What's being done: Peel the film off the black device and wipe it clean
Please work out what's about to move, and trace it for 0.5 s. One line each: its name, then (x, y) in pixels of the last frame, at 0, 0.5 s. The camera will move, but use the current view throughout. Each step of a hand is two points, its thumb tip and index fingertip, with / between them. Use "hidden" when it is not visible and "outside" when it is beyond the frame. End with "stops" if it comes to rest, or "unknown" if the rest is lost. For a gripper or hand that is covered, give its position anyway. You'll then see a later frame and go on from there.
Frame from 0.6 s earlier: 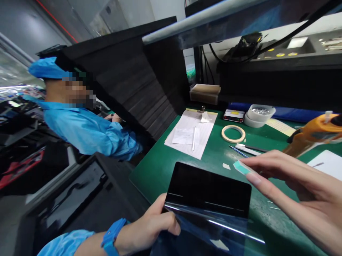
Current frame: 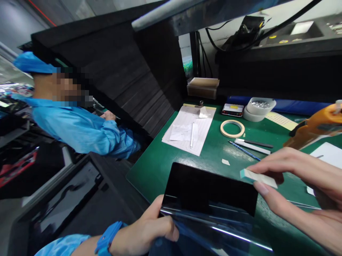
right hand: (257, 179)/(255, 173) (254, 182)/(255, 181)

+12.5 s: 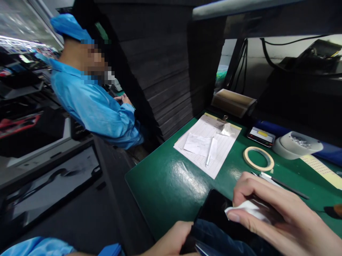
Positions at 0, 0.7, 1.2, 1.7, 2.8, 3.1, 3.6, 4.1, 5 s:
black tablet with clear film: (227, 233) (235, 247) (233, 244) (231, 245) (218, 240) (222, 243) (228, 242) (232, 241) (227, 242)
white wiping cloth: hidden (266, 210) (260, 216) (252, 205) (251, 219) (248, 214) (247, 206) (284, 209) (259, 209)
left hand: outside outside outside outside (212, 252)/outside (210, 254)/outside outside outside outside/(190, 247)

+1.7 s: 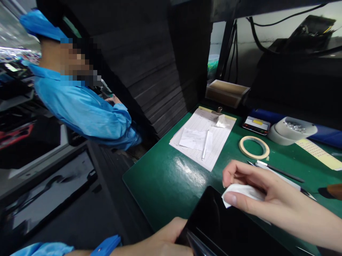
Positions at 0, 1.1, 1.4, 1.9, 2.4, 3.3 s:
black tablet with clear film: (224, 233) (215, 230) (218, 232) (223, 231) stops
white wiping cloth: (243, 193) (245, 206) (241, 202) (238, 195) (274, 195) (251, 196)
left hand: outside (209, 242)/(203, 254) (207, 243)/(202, 255) (214, 249)/outside outside outside/(188, 238)
right hand: (223, 192)/(227, 192) (223, 208)/(218, 197) (223, 200)/(218, 202) (219, 188)/(222, 204) (243, 194)/(240, 189) (236, 215)/(244, 216)

